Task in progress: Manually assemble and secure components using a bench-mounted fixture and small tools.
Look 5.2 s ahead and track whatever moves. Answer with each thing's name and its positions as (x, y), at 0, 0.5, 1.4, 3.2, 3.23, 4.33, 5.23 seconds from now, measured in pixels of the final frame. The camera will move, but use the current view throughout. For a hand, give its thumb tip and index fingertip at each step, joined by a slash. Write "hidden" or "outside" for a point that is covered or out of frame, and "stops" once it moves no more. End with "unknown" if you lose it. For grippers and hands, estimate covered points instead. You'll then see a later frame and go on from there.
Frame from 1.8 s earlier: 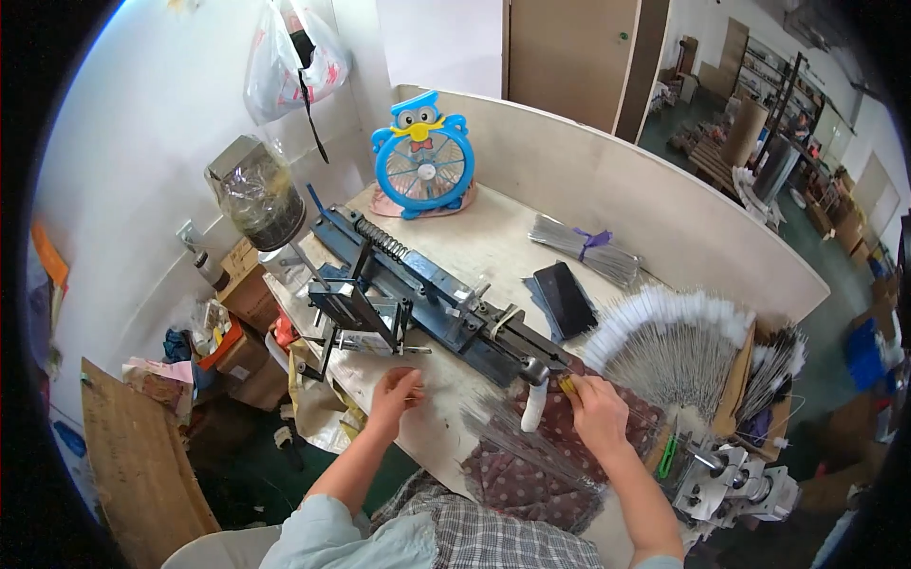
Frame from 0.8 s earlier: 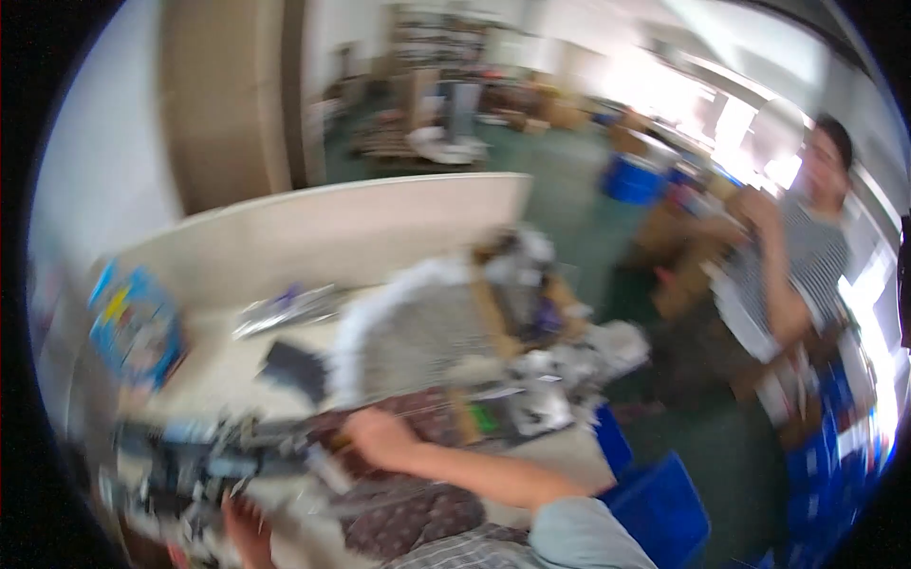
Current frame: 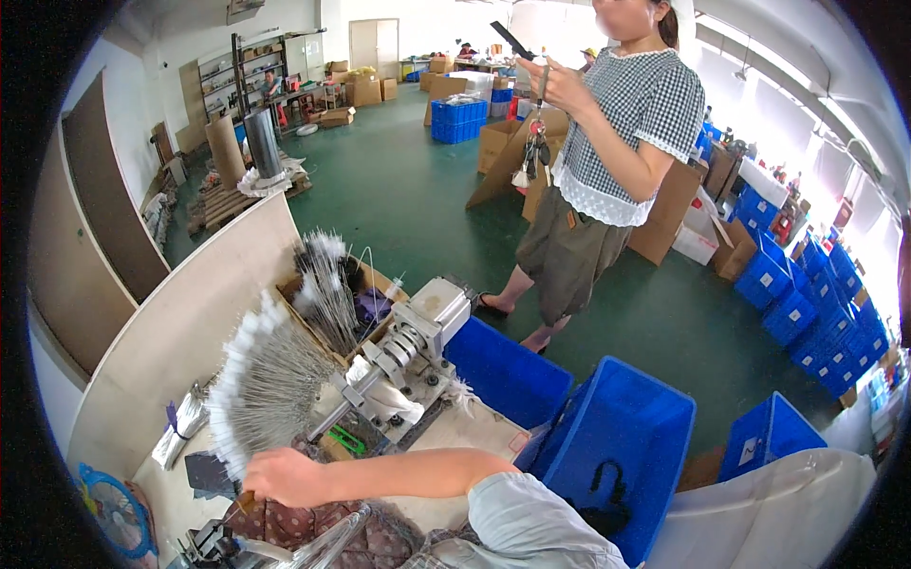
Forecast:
small brass block: (246, 499) (251, 480) (246, 487) (244, 510) stops
thin wire brush stem: (232, 512) (234, 507) hidden (246, 517) (244, 515) (246, 514) (266, 497)
left hand: outside (251, 507)/(257, 502) (252, 513)/(259, 508) (248, 518)/(250, 512) (247, 518)/(250, 512) (249, 520)/(249, 513) (238, 535)/(249, 516)
right hand: (263, 501)/(260, 492) (267, 478)/(263, 469) (251, 485)/(244, 477) (259, 513)/(240, 506) (260, 512)/(241, 505) (259, 513)/(241, 504) (271, 500)/(260, 492)

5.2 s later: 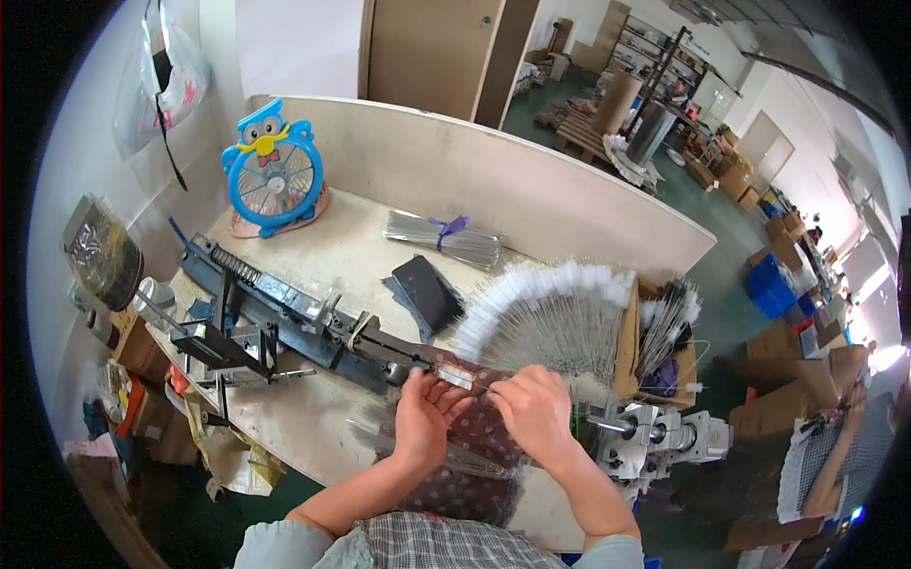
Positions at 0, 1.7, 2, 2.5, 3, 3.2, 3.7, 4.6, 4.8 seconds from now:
thin wire brush stem: (477, 381) (514, 378) (514, 376) (513, 373) (512, 370) (512, 368) (524, 352) hidden hidden
left hand: (417, 371)/(448, 375) (307, 385)/(319, 381) (422, 378)/(433, 390) (348, 348)/(360, 355) (485, 433)/(486, 431) (554, 416)/(563, 397) (551, 391)/(555, 376) (547, 476)/(561, 450) (556, 384)/(573, 381)
right hand: (495, 399)/(498, 386) (490, 446)/(494, 452) (480, 437)/(486, 445) (479, 444)/(491, 450) (468, 450)/(475, 452) (471, 452)/(475, 449) (470, 452)/(477, 448) (626, 401)/(622, 388) (589, 405)/(587, 398)

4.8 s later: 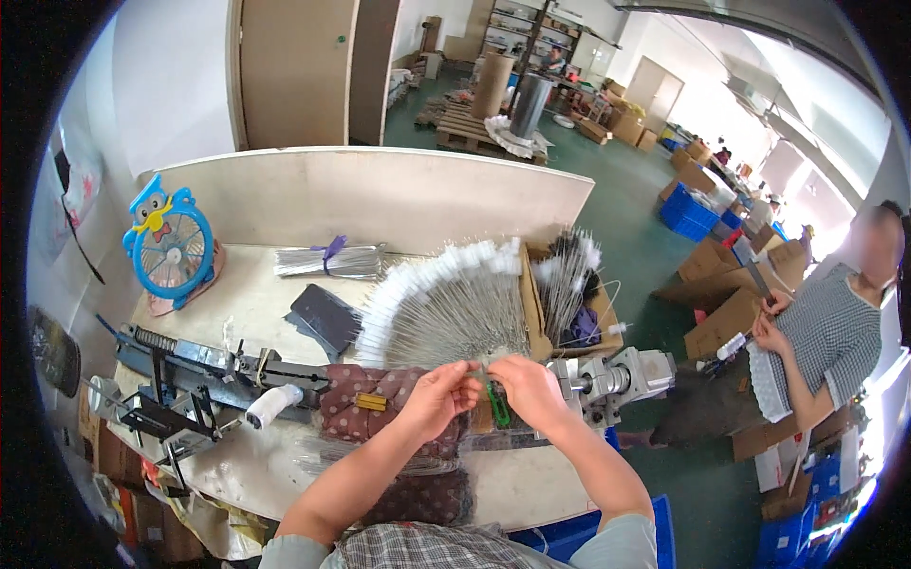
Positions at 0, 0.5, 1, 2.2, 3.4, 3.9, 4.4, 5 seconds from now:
white clamp handle: (272, 405) (272, 405) (272, 405) (272, 405) (357, 426) (338, 417) (334, 426) (334, 426)
thin wire brush stem: (478, 373) (454, 384) hidden (393, 395) hidden hidden hidden (429, 385)
left hand: (454, 367)/(474, 359) (448, 380)/(456, 390) (434, 382)/(425, 398) (369, 408)/(373, 410) (359, 418)/(343, 433) (345, 413)/(346, 415) (242, 416)/(248, 414) (212, 426)/(222, 433)
right hand: (498, 377)/(494, 371) (486, 397)/(483, 386) (472, 395)/(473, 392) (421, 406)/(419, 397) (356, 387)/(361, 388) (328, 379)/(330, 377) (329, 389)/(336, 384) (372, 408)/(371, 389)

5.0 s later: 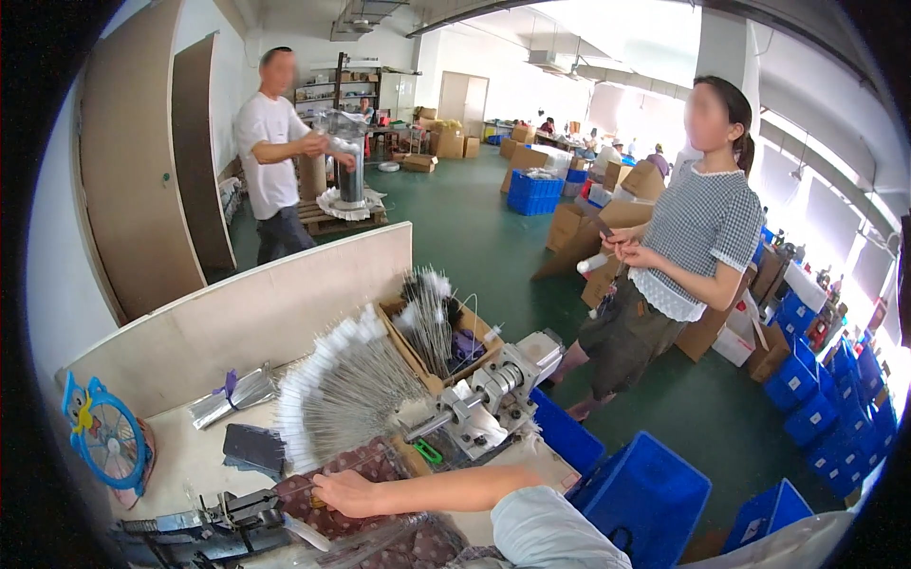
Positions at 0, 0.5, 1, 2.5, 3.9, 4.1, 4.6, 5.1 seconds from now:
small brass block: (319, 501) (332, 507) (326, 467) (278, 484) stops
thin wire brush stem: (356, 464) (356, 464) (295, 489) hidden (294, 491) stops
tuft of white bristles: hidden hidden (306, 499) (290, 488) (281, 493) (278, 494) (284, 497) (287, 492)
left hand: outside outside (299, 509)/(307, 503) (307, 494)/(316, 492) (299, 502)/(308, 494) stops
right hand: (332, 506)/(321, 492) (339, 507)/(342, 501) (332, 469)/(326, 465) (307, 478)/(305, 473) (315, 494)/(298, 479) (317, 494)/(301, 486) (320, 495)/(303, 484) (315, 497)/(298, 476)

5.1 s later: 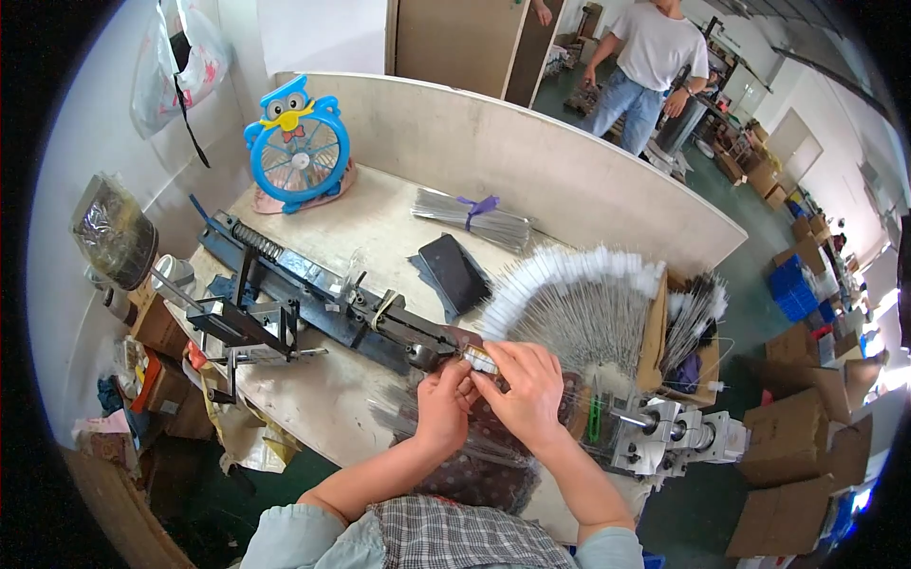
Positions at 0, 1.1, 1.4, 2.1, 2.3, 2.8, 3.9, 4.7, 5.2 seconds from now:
small brass block: (483, 353) (482, 354) (481, 352) (480, 354) (480, 353) (484, 373) stops
thin wire brush stem: (461, 347) (462, 348) (461, 348) (462, 348) (460, 346) (482, 368) (537, 390) (537, 390) (521, 368)
tuft of white bristles: (481, 361) (480, 362) (482, 361) (480, 362) (481, 361) (517, 381) (517, 381) (517, 381) (499, 357)
left hand: (460, 364)/(470, 365) (474, 365)/(476, 361) (471, 366)/(474, 359) (468, 362)/(473, 364) (469, 361)/(473, 359) (414, 342)/(447, 352) (367, 332)/(387, 323) (426, 392)/(456, 415) (579, 387)/(583, 382)
right hand: (483, 375)/(492, 348) (498, 379)/(500, 361) (490, 377)/(492, 357) (494, 379)/(498, 361) (495, 378)/(500, 362) (501, 384)/(503, 379) (495, 446)/(505, 443) (521, 452)/(518, 444) (546, 451)/(550, 446)

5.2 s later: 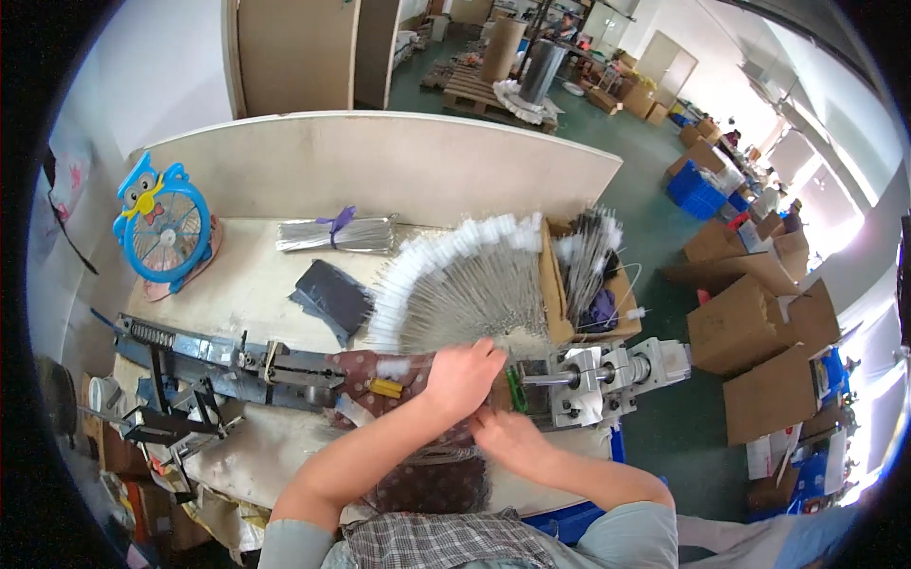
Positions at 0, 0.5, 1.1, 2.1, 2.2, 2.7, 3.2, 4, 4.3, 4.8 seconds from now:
small brass block: (386, 387) (386, 387) (386, 387) (386, 387) (386, 387) (383, 391) (386, 386) (414, 378) (432, 379) (388, 359)
white clamp handle: (352, 410) (352, 410) (324, 427) (364, 426) (351, 416) (348, 421) (348, 421) (348, 421) (348, 421) hidden
thin wire brush stem: (424, 367) (488, 342) hidden hidden hidden hidden hidden hidden hidden hidden
thin wire brush stem: hidden (441, 452) (408, 383) (373, 382) (405, 384) (371, 381) (380, 375) (387, 383) (385, 381) (367, 370)
tuft of white bristles: hidden hidden hidden hidden hidden hidden hidden (353, 425) (406, 381) (372, 374)
left hand: (488, 366)/(489, 359) (428, 471)/(430, 456) (347, 416)/(383, 428) (367, 407)/(372, 411) (378, 415)/(378, 411) (240, 469)/(235, 467) (241, 446)/(256, 440) (337, 430)/(345, 433) (403, 391)/(411, 394) (372, 383)/(378, 384)
right hand: (483, 436)/(485, 430) (507, 377)/(505, 372) (450, 388)/(447, 378) (392, 392)/(389, 380) (405, 412)/(401, 402) (393, 396)/(385, 379) (401, 392)/(393, 377) (436, 386)/(428, 371) (447, 386)/(442, 372) (412, 369)/(409, 355)

